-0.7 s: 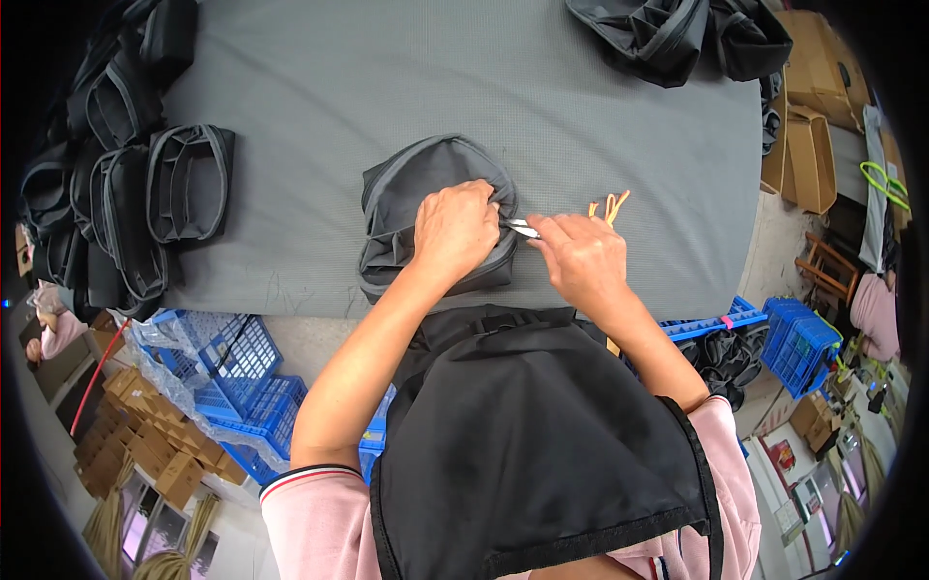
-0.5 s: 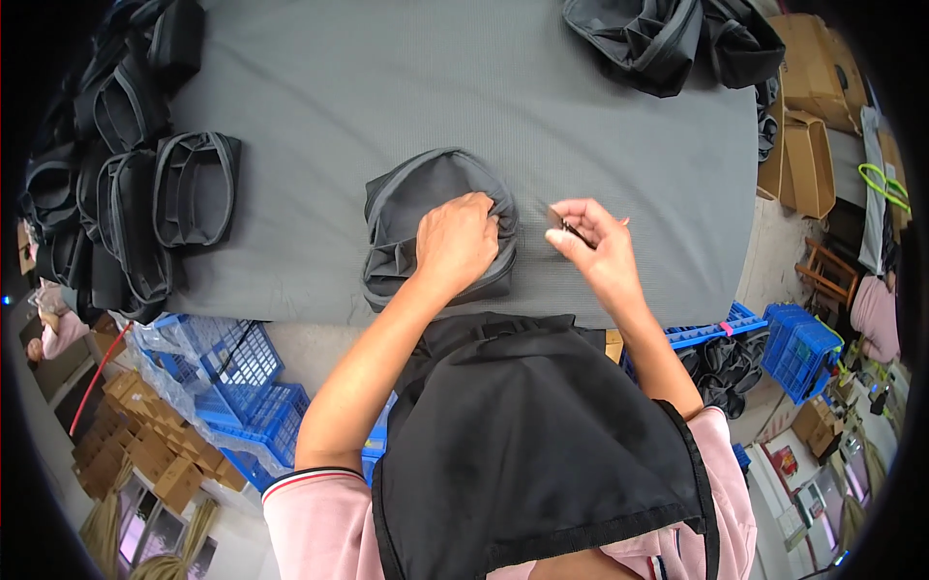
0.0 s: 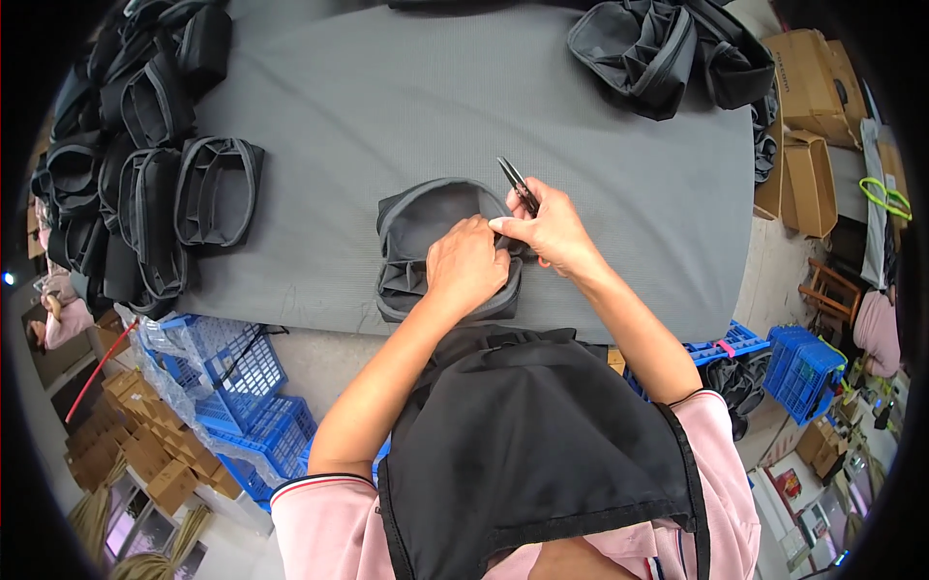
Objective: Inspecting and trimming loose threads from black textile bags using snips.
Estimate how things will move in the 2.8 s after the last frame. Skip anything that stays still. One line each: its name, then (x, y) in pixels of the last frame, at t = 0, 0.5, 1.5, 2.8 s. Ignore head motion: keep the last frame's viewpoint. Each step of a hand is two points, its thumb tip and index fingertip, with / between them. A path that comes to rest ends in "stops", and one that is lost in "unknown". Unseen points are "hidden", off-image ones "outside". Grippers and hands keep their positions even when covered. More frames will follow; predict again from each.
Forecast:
black textile organizer bag: (447, 249) (461, 236) (462, 287) (440, 296)
metal thread snips: (518, 186) (587, 195) (527, 215) (502, 229)
left hand: (498, 248)/(485, 239) (531, 239)/(512, 212) (516, 282)/(493, 243) (493, 288)/(474, 260)
right hand: (496, 224)/(512, 210) (552, 209)/(568, 194) (496, 221)/(509, 232) (467, 242)/(479, 248)

